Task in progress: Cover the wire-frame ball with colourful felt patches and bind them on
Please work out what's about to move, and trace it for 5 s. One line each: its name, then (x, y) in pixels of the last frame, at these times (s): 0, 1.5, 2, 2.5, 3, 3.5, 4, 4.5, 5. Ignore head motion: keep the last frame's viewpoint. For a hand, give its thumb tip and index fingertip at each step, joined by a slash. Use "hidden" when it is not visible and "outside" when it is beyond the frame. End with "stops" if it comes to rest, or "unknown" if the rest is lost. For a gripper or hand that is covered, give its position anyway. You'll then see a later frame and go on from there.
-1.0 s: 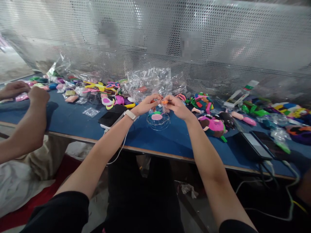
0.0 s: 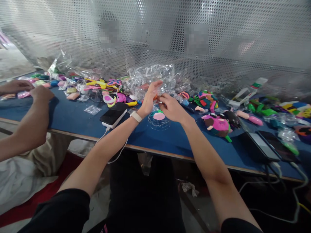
orange clay patch: (156, 98) hidden (154, 90) (151, 89) (148, 88) (152, 91) (157, 94) (161, 96) (157, 94)
small clear plastic wrapper: (158, 101) hidden (163, 91) (161, 89) (159, 88) (164, 91) (167, 95) (167, 95) (164, 97)
left hand: (156, 90)/(162, 83) (163, 95)/(170, 89) (156, 92)/(160, 80) (160, 94)/(162, 85) (150, 90)/(150, 78) (162, 96)/(166, 89) (165, 97)/(168, 90) (164, 96)/(168, 92) (161, 95)/(164, 89)
right hand: (159, 104)/(153, 104) (158, 108)/(155, 101) (165, 103)/(164, 84) (163, 107)/(158, 91) (164, 105)/(163, 84) (165, 94)/(163, 93) (165, 96)/(167, 95) (166, 95)/(167, 98) (167, 96)/(168, 98)

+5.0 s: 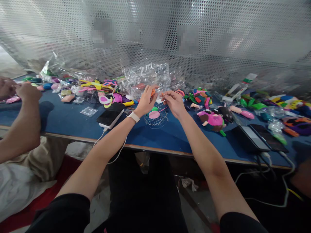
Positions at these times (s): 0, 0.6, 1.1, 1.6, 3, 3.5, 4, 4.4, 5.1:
orange clay patch: (153, 93) (159, 94) (154, 95) (150, 96) (176, 101) (172, 102) (170, 104) (168, 105) (181, 98)
wire-frame ball with pink and green patches: (156, 118) (156, 118) (156, 118) (156, 118) (156, 118) (156, 118) (156, 118) (156, 118) (166, 107)
small clear plastic wrapper: (160, 95) (166, 90) (172, 84) (189, 37) hidden hidden hidden hidden hidden
left hand: (157, 94)/(159, 88) (161, 99)/(165, 84) (149, 88)/(153, 89) (153, 95)/(154, 89) unknown
right hand: (163, 95)/(164, 96) (157, 97)/(157, 99) (177, 87)/(175, 88) (189, 51)/(185, 52) (170, 99)/(170, 100) (168, 101)/(167, 100) (172, 97)/(168, 96) (158, 109)/(164, 107) (170, 100)/(177, 98)

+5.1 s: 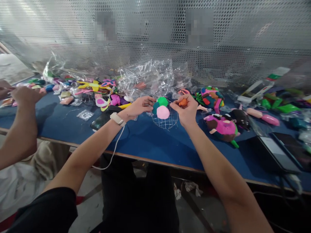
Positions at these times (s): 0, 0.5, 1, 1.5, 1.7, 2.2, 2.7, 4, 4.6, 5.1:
orange clay patch: (183, 102) (182, 104) (182, 104) (178, 104) (176, 107) (176, 104) (175, 101) (169, 109) (166, 107) (163, 110)
wire-frame ball with pink and green patches: (164, 113) (163, 115) (163, 116) (163, 117) (160, 121) (156, 121) (156, 117) (154, 124) (157, 126) (159, 128)
left hand: (154, 111)/(156, 104) (155, 112)/(155, 105) (155, 112)/(155, 105) (157, 112)/(154, 106) (156, 111)/(152, 107) (151, 106)/(150, 110) (149, 105)/(148, 109) (146, 108)/(146, 108) (153, 113)/(152, 115) (154, 115)/(153, 115)
right hand: (169, 104)/(178, 103) (169, 104)/(178, 103) (169, 104)/(179, 103) (166, 106)/(175, 105) (164, 104)/(171, 107) (179, 96)/(173, 108) (169, 101)/(171, 98) (161, 110)/(164, 110) (160, 109)/(162, 105) (159, 111)/(160, 109)

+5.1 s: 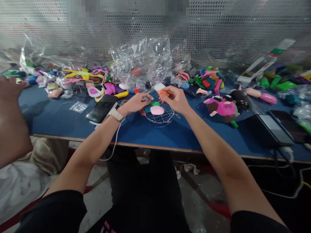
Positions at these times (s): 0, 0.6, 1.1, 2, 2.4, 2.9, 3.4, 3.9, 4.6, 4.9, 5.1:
orange clay patch: (163, 94) (163, 94) (164, 95) (164, 95) (164, 94) (163, 92) (156, 95) stops
wire-frame ball with pink and green patches: (159, 114) (157, 115) (155, 116) (159, 115) (159, 115) (153, 114) (150, 113) stops
left hand: (153, 101)/(152, 102) (153, 102)/(156, 104) (155, 103)/(156, 106) (155, 101)/(156, 105) (154, 99)/(154, 106) (155, 95)/(156, 92) (155, 96)/(156, 96) (157, 98)/(154, 97) (156, 96)/(152, 101) (156, 95)/(154, 95) (156, 96)/(156, 92)
right hand: (159, 96)/(159, 94) (159, 95)/(159, 93) (159, 95)/(160, 94) (159, 94)/(160, 94) (160, 94)/(159, 92) (158, 96)/(161, 90) (157, 98)/(156, 92) (159, 95)/(152, 90) (158, 94)/(154, 93) (158, 96)/(152, 90) (158, 96)/(154, 86)

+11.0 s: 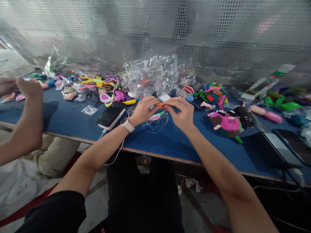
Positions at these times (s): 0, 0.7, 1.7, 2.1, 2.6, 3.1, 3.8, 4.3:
orange clay patch: (160, 105) (162, 104) (163, 107) (165, 106) (165, 105) (172, 102) (174, 100) (169, 103)
wire-frame ball with pink and green patches: (155, 122) (155, 122) (155, 122) (155, 122) (155, 122) (155, 121) (163, 128) (166, 131)
left hand: (163, 107)/(161, 106) (160, 103)/(159, 105) (162, 105)/(162, 106) (164, 108)/(160, 108) (165, 108)/(157, 110) (158, 104)/(150, 115) (164, 111)/(154, 119) (170, 119)/(160, 124)
right hand: (165, 105)/(162, 104) (165, 105)/(162, 100) (164, 105)/(163, 104) (162, 108)/(163, 104) (162, 107)/(163, 102) (171, 100)/(172, 97) (173, 100)/(170, 97) (169, 101)/(168, 104)

